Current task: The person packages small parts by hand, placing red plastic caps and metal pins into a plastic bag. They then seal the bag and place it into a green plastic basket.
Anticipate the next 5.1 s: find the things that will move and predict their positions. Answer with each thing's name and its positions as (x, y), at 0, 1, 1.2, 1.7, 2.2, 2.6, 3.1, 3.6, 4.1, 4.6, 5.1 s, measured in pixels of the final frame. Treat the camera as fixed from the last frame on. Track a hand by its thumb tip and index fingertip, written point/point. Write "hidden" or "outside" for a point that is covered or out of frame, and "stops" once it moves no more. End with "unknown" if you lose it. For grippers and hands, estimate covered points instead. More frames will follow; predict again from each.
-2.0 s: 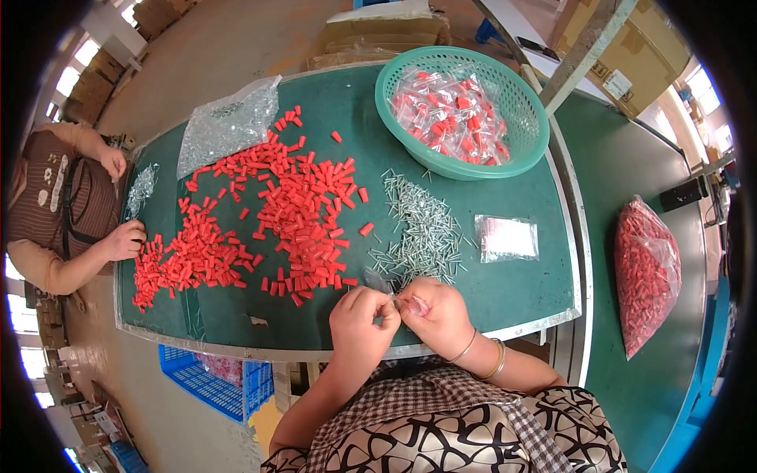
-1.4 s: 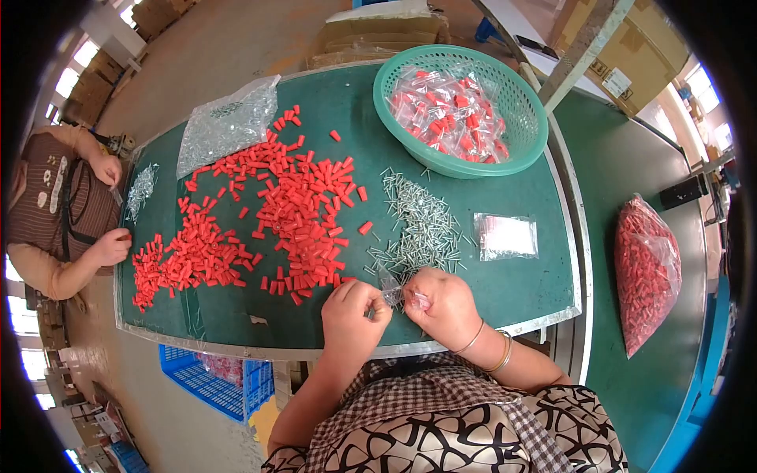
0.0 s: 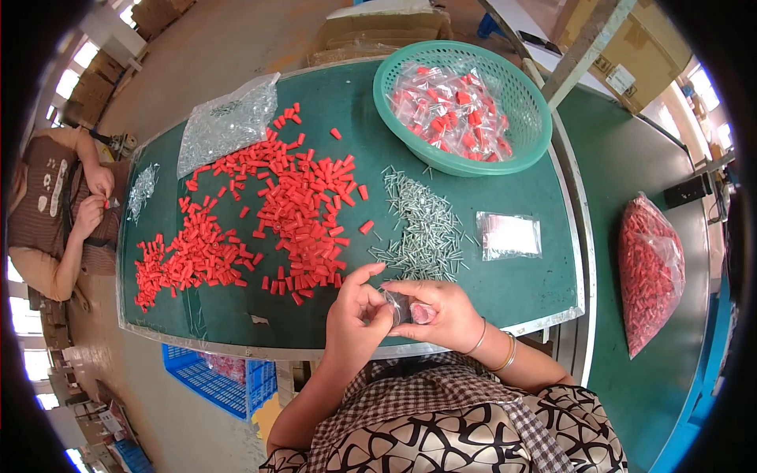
small clear zip bag: (397, 307) (418, 308) (421, 309) (428, 307) (425, 309) (427, 306) (424, 305) (417, 303) (428, 296) (426, 291) (422, 286)
bundle of empty zip bags: (422, 312) (446, 310) (448, 311) (455, 309) (452, 311) (451, 309) (450, 307) (442, 306) (454, 299) (450, 294) (446, 291)
left hand: (386, 309)/(378, 267) (365, 278)/(367, 272) (364, 272)/(362, 267) (368, 261)/(363, 258) (367, 264)/(364, 258) (361, 262)/(359, 258) (381, 276)/(382, 270) (368, 271)/(368, 258) (359, 214)/(364, 201) (357, 196)/(365, 185) (403, 291)/(412, 272)
right hand: (394, 334)/(389, 287) (414, 333)/(410, 293) (416, 334)/(413, 294) (422, 333)/(420, 294) (420, 334)/(418, 296) (422, 331)/(419, 295) (420, 327)/(418, 293) (411, 326)/(410, 291) (420, 320)/(420, 285) (418, 313)/(420, 278) (413, 311)/(414, 275)

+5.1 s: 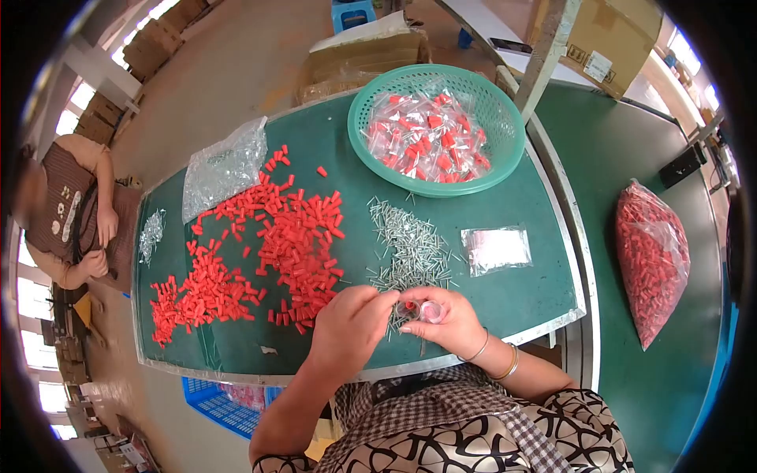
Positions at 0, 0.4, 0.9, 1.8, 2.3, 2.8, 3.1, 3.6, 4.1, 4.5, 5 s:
small clear zip bag: (408, 309) (405, 312) (398, 321) (398, 324) (393, 323) (406, 279) hidden hidden hidden hidden hidden
small clear zip bag: hidden hidden hidden hidden hidden hidden hidden hidden (403, 301) (399, 304) (362, 296)
bundle of empty zip bags: (432, 311) (430, 314) (427, 320) (433, 320) (436, 316) (457, 300) (469, 292) (429, 295) stops
few red plastic caps: (409, 306) (406, 309) (404, 319) hidden hidden (406, 282) hidden hidden hidden hidden hidden
left hand: (388, 315)/(393, 297) (397, 322)/(393, 311) (386, 331)/(384, 327) (389, 327)/(387, 321) (372, 327)/(371, 323) (384, 267)/(382, 262) (385, 201)/(380, 182) (407, 309)/(401, 302) (391, 308)/(388, 307) (386, 315)/(379, 314) (346, 317)/(338, 313)
right hand: (401, 332)/(401, 299) (401, 333)/(398, 301) (399, 335)/(394, 314) (403, 328)/(405, 322) (409, 321)/(411, 318) (429, 304)/(427, 298) (452, 292)/(444, 289) (419, 282)/(413, 266) (412, 292)/(409, 268) stops

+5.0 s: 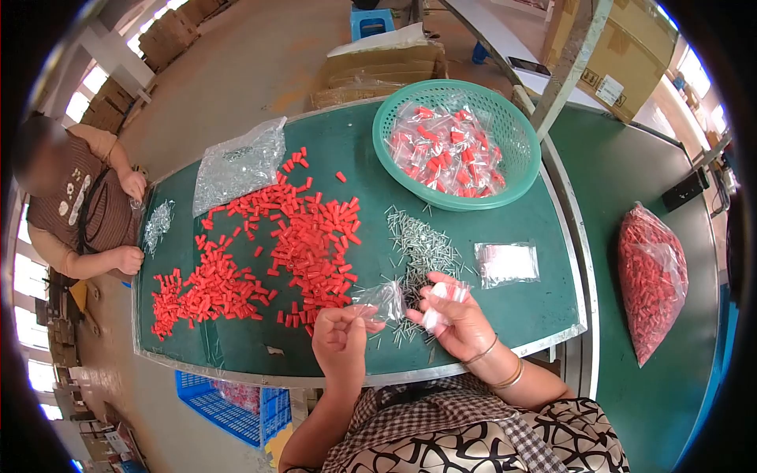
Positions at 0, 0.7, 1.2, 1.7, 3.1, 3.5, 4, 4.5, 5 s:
small clear zip bag: (380, 302) (401, 318) (395, 316) (390, 314) (396, 338) (397, 336) (386, 340) (381, 343) (393, 333)
bundle of empty zip bags: (441, 306) (448, 294) (445, 298) (442, 303) (424, 321) (426, 327) (427, 322) (412, 320) (415, 318)
left hand: (363, 321)/(356, 317) (375, 331)/(371, 324) (439, 300)/(438, 293) (363, 324)/(358, 318) (383, 328)/(385, 321) (389, 332)/(392, 326) (378, 330)/(380, 325) stops
right hand: (432, 296)/(430, 275) (430, 297)/(425, 292) (393, 334)/(392, 320) (420, 306)/(409, 298) (395, 324)/(394, 323) (396, 333)/(404, 337) (400, 330)/(397, 328) (381, 326)/(395, 329) (374, 339)/(374, 331)

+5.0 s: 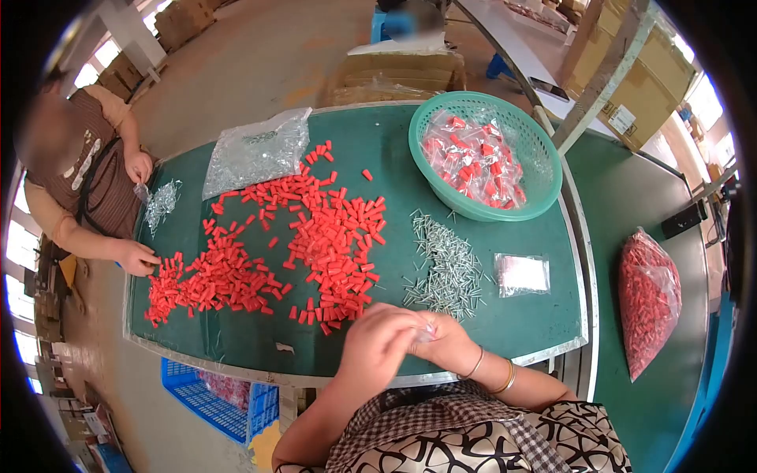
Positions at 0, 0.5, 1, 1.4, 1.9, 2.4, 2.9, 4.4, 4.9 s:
small clear zip bag: (423, 335) (400, 334) (400, 348) (402, 345) (396, 350) (388, 353) (393, 329) (402, 347) (402, 352)
bundle of empty zip bags: (443, 320) (448, 319) (435, 328) (431, 326) (430, 332) (433, 328) (433, 329) (442, 333) (441, 337)
left hand: (411, 328)/(417, 326) (386, 323)/(391, 319) (398, 331)/(399, 325) (398, 328)/(398, 325) (397, 331)/(399, 328) (390, 333)/(392, 328) (390, 337)/(388, 329) (395, 336)/(395, 325) (401, 337)/(401, 330)
right hand: (400, 340)/(398, 332) (417, 328)/(414, 323) (408, 337)/(407, 333) (403, 328)/(411, 334) (402, 340)/(412, 343) (406, 339)/(403, 339) (407, 335)/(406, 335) (415, 345)/(416, 343) (413, 343)/(419, 340)

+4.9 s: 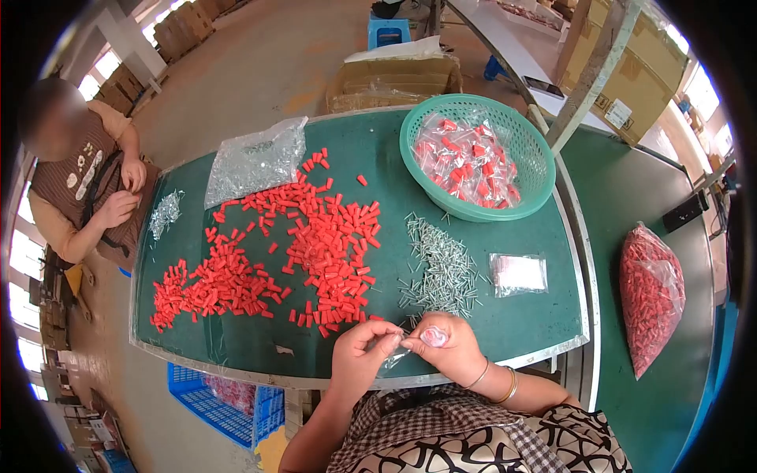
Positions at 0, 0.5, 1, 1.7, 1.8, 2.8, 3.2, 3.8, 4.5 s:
small clear zip bag: (395, 352) (397, 347) (390, 319) (393, 338) (393, 331) (390, 320) (383, 313) (382, 308) (392, 325)
bundle of empty zip bags: (434, 337) (436, 334) (430, 343) (418, 348) (420, 343) (413, 350) (404, 343) (413, 342) (410, 342)
left hand: (394, 337)/(395, 331) (393, 335)/(393, 328) (398, 341)/(391, 337) (389, 339)/(384, 340) (391, 339)/(384, 339) (389, 335)/(384, 332) (380, 327)/(376, 328) (390, 337)/(387, 335) (387, 328)/(384, 314)
right hand: (406, 344)/(412, 341) (409, 345)/(411, 344) (407, 344)/(412, 342) (402, 346)/(405, 342) (402, 341)/(401, 335) (400, 342)/(403, 339) (393, 335)/(395, 329) (400, 339)/(405, 335) (396, 338)/(405, 337)

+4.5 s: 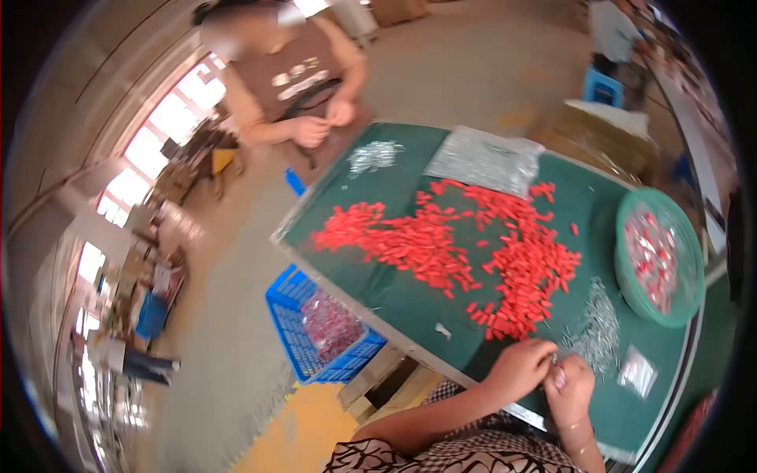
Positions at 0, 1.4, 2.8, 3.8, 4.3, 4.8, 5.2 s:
small clear zip bag: (554, 358) (550, 363) (566, 360) (573, 360) (587, 382) (574, 387) (570, 388)
bundle of empty zip bags: (558, 378) (556, 385) (579, 369) (585, 371) (597, 395) (585, 400) (581, 401)
few red plastic caps: hidden hidden hidden (577, 358) (589, 381) (578, 387) (573, 387)
left hand: (548, 359)/(553, 347) (542, 368)/(554, 334) (523, 316)/(528, 307) (560, 351)/(566, 345) (527, 381)/(529, 374) (523, 361)/(522, 357) (526, 357)/(525, 351)
right hand: (550, 370)/(558, 372) (542, 381)/(552, 348) (553, 378)/(567, 348) (562, 376)/(577, 348) (571, 398)/(592, 369) (560, 404)/(578, 376) (557, 404)/(573, 377)

